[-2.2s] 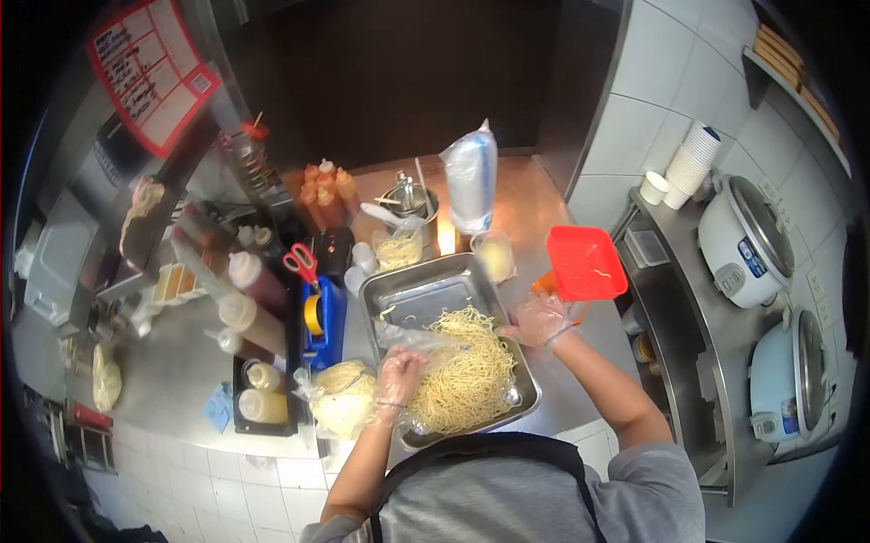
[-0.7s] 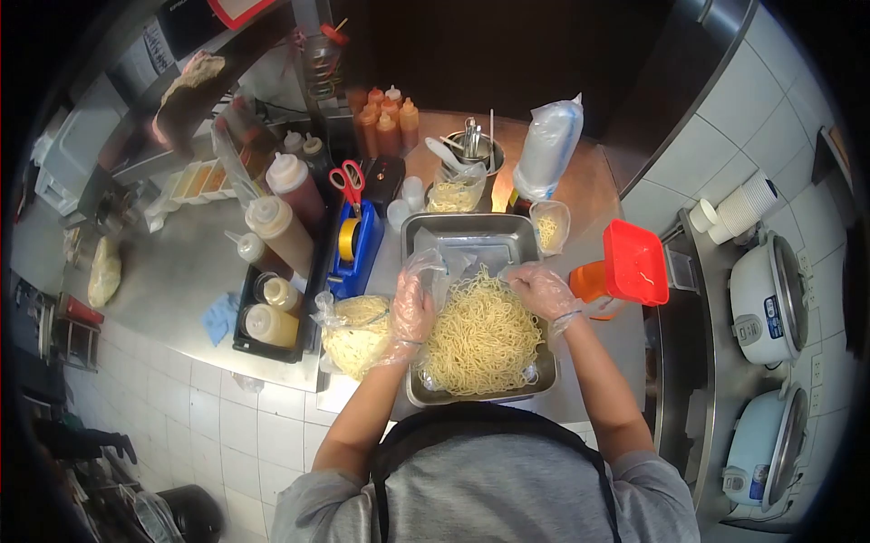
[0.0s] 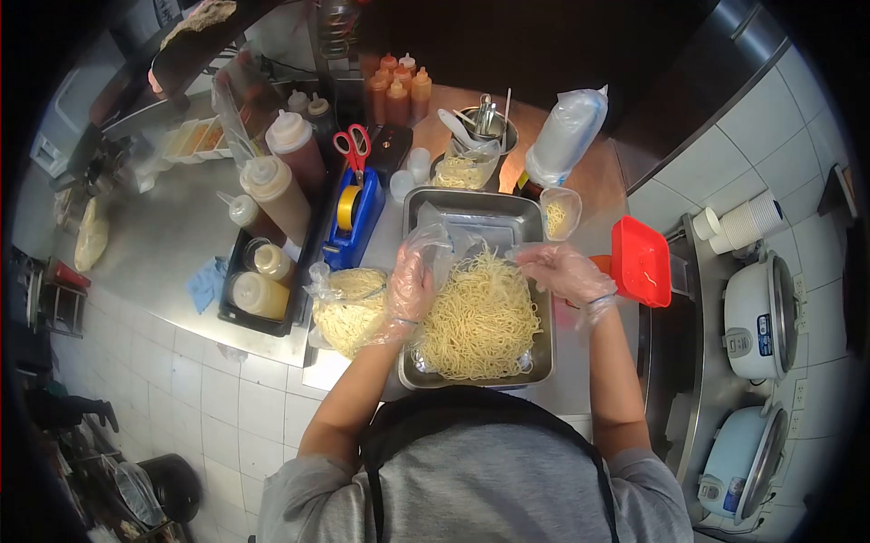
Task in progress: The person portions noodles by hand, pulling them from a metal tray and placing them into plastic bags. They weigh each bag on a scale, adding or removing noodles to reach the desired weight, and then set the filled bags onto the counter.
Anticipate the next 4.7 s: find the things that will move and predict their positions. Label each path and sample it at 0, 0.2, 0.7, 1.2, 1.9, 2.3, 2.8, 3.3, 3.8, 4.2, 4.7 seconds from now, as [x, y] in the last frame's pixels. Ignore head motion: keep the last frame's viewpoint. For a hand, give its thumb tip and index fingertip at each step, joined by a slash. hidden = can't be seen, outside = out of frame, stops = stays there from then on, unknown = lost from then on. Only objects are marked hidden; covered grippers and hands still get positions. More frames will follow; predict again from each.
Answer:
clear plastic bag: [430, 250] [428, 247] [427, 242] [427, 245] [423, 237] [423, 236] [423, 244] [440, 227] [467, 230] [479, 234] [472, 260]
pile of yellow noodles: [477, 319] [477, 319] [477, 319] [470, 324] [477, 318] [468, 343] [546, 298] [471, 329] [483, 323] [483, 323] [470, 326]
left hand: [423, 266]/[427, 243] [422, 267]/[426, 240] [422, 266]/[423, 240] [424, 266]/[423, 244] [422, 264]/[421, 241] [422, 265]/[420, 240] [421, 266]/[421, 241] [426, 245]/[428, 215] [468, 263]/[477, 244] [480, 283]/[501, 243] [469, 284]/[480, 241]
right hand: [527, 267]/[520, 262] [496, 279]/[494, 270] [530, 292]/[532, 289] [479, 279]/[479, 276] [485, 252]/[502, 232] [457, 334]/[452, 300] [695, 227]/[690, 181] [478, 312]/[473, 279] [506, 301]/[494, 283] [508, 261]/[492, 260] [469, 255]/[453, 251]

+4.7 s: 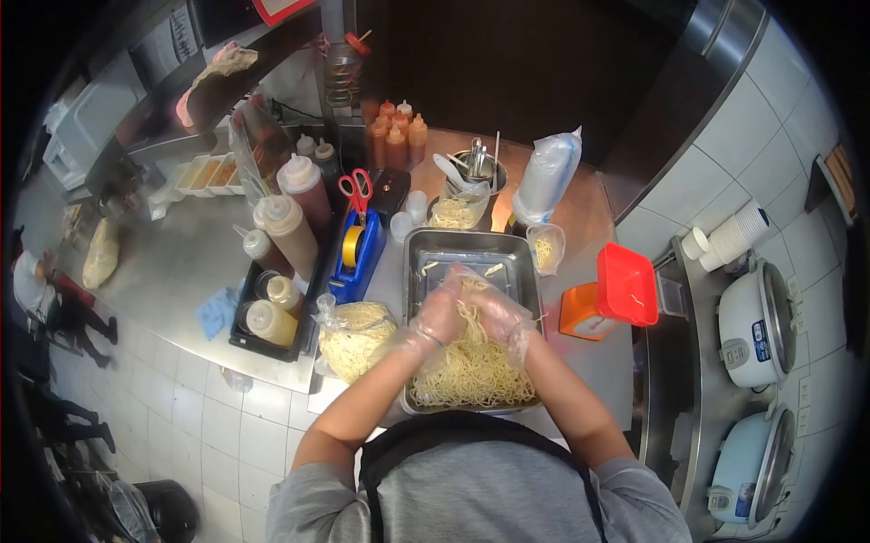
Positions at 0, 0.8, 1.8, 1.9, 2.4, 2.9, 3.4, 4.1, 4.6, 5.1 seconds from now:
clear plastic bag: [466, 292] [459, 278] [456, 276] [461, 271] [620, 245] [647, 293] [646, 309] [661, 301] [481, 310] [458, 296]
left hand: [464, 313]/[472, 274] [451, 288]/[446, 253] [456, 274]/[459, 235] [468, 275]/[469, 231] [650, 218]/[629, 179] [649, 305]/[641, 262] [601, 362]/[603, 344] [652, 257]/[675, 220] [462, 302]/[489, 270] [428, 293]/[440, 257]
right hand: [463, 287]/[448, 284] [465, 301]/[474, 266] [494, 363]/[497, 341] [501, 369]/[502, 346] [593, 399]/[599, 385] [634, 418]/[637, 408] [633, 415]/[633, 406] [712, 326]/[716, 312] [480, 297]/[477, 285] [582, 266]/[574, 254]

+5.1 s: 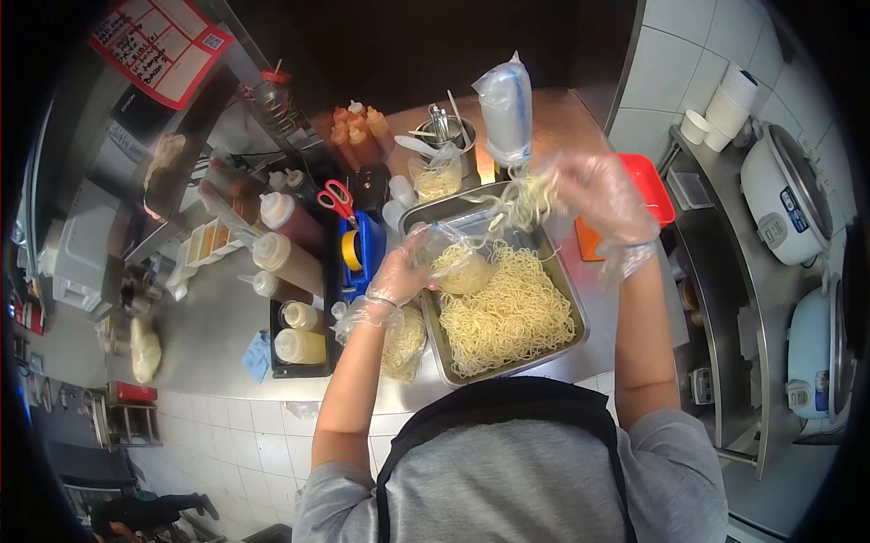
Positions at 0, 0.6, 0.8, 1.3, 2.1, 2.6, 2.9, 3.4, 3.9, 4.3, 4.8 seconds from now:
clear plastic bag: [458, 261] [456, 262] [457, 259] [608, 158] [677, 218] [677, 218] [662, 180] [595, 114] [557, 159] stops
left hand: [427, 269]/[427, 230] [430, 271]/[432, 230] [429, 260]/[430, 222] [590, 113]/[584, 75] [641, 258]/[643, 234] [666, 257]/[661, 229] [649, 164]/[651, 139] [596, 108]/[596, 76] [528, 168]/[531, 144] [436, 245]/[441, 226] [490, 93]/[475, 83]
right hand: [551, 186]/[540, 178] [520, 199]/[519, 212] [547, 207]/[529, 202] [608, 335]/[602, 298] [662, 357]/[657, 328] [651, 358]/[646, 329] [659, 357]/[656, 330] [661, 355]/[661, 333] [655, 342]/[658, 321] [553, 337]/[534, 294] [518, 281]/[500, 244]

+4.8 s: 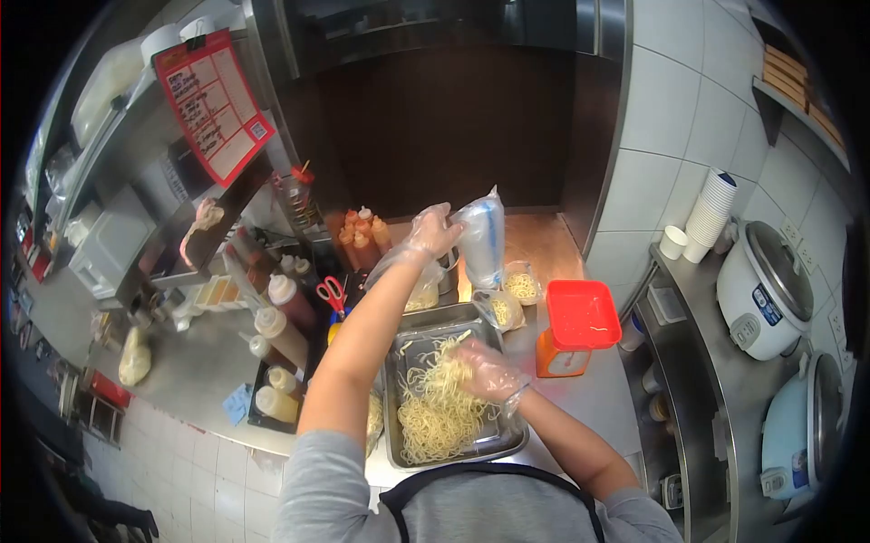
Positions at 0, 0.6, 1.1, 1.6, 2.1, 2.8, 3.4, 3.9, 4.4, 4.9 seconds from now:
clear plastic bag: hidden [487, 185] [463, 166] [442, 241] [425, 337] [417, 333] [424, 328] [430, 335] [428, 352] [435, 351]
pile of yellow noodles: [443, 405] [450, 408] [450, 408] [450, 408] [450, 408] [438, 423] [437, 391] [448, 405] stops
left hand: [460, 227]/[452, 216] [487, 172]/[485, 171] [416, 132]/[426, 135] [410, 170]/[404, 188] [408, 349]/[410, 338] [400, 335]/[406, 319] [410, 335]/[416, 313] [427, 369]/[440, 333] stops
right hand: [460, 387]/[449, 355] [482, 410]/[480, 376] [492, 388]/[491, 357] [468, 301]/[460, 274] [421, 337]/[430, 344] [436, 414]/[437, 393] [441, 373]/[443, 345] [444, 361]/[436, 364] [430, 346]/[425, 350] [439, 351]/[434, 344]

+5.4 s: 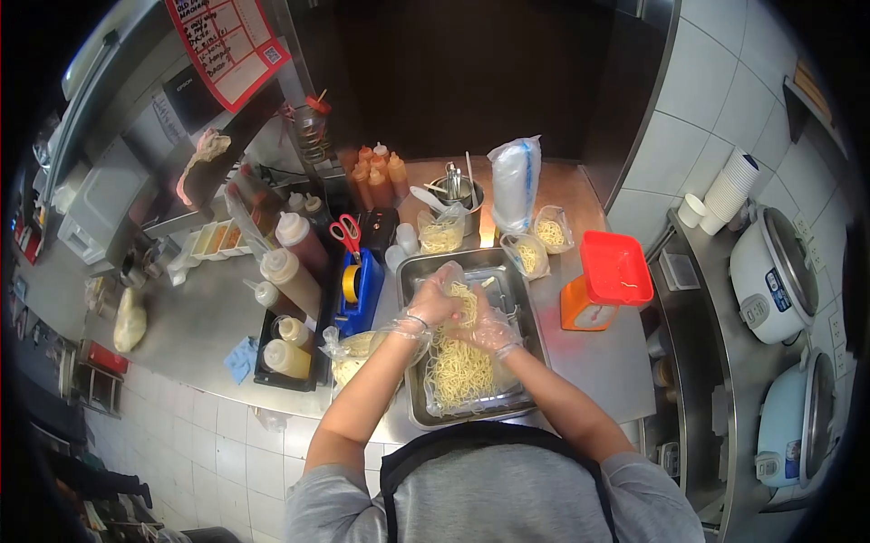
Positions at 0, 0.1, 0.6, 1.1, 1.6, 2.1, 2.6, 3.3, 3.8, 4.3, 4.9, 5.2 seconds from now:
clear plastic bag: [459, 299] [459, 296] [465, 310] [468, 311] [442, 305] [441, 308] [475, 278] [636, 267] [628, 292] [640, 258] [441, 279] [445, 291]
pile of yellow noodles: [461, 367] [461, 367] [461, 367] [461, 367] [461, 367] [461, 367] [461, 367] [461, 367] [461, 367] [461, 367] [462, 376] [482, 377]
left hand: [458, 304]/[449, 267] [451, 305]/[441, 268] [471, 328]/[461, 296] [473, 315]/[462, 306] [447, 303]/[446, 284] [431, 309]/[433, 277] [468, 279]/[474, 229] [627, 280]/[632, 240] [591, 337]/[594, 322] [620, 246]/[635, 205] [437, 266]/[444, 223] [436, 296]/[445, 257]
right hand: [451, 327]/[479, 284] [457, 323]/[479, 281] [467, 328]/[476, 289] [478, 328]/[486, 302] [487, 360]/[489, 309] [455, 299]/[453, 286] [530, 320]/[526, 312] [650, 395]/[642, 384] [658, 389]/[650, 381] [586, 379]/[581, 367] [457, 363]/[449, 338] [480, 316]/[474, 303]

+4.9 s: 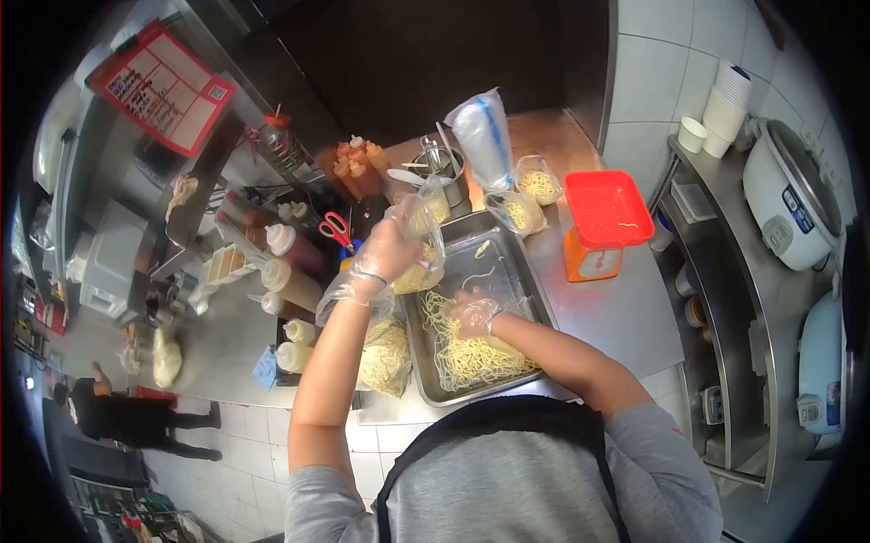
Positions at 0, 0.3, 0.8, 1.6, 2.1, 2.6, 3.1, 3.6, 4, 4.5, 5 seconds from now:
clear plastic bag: [416, 255] [427, 266] [426, 290] [445, 289] [449, 283] [450, 291] [473, 272] [623, 177] [633, 219] [637, 222] [595, 207]
pile of yellow noodles: [472, 346] [491, 344] stops
left hand: [409, 244]/[409, 199] [418, 272]/[421, 232] [429, 311]/[438, 266] [422, 300]/[426, 251] [456, 295]/[455, 259] [440, 293]/[435, 266] [459, 263]/[472, 221] [600, 146]/[603, 110] [600, 224]/[613, 184] [596, 253]/[613, 222] [589, 215]/[598, 173]
right hand: [461, 335]/[451, 311] [452, 286]/[444, 273] [427, 297]/[429, 287] [470, 295]/[482, 293] [445, 258]/[437, 250] [492, 222]/[484, 229] [527, 338]/[536, 321] [625, 356]/[625, 341] [642, 359]/[641, 345] [633, 298]/[627, 286] [593, 223]/[591, 197]

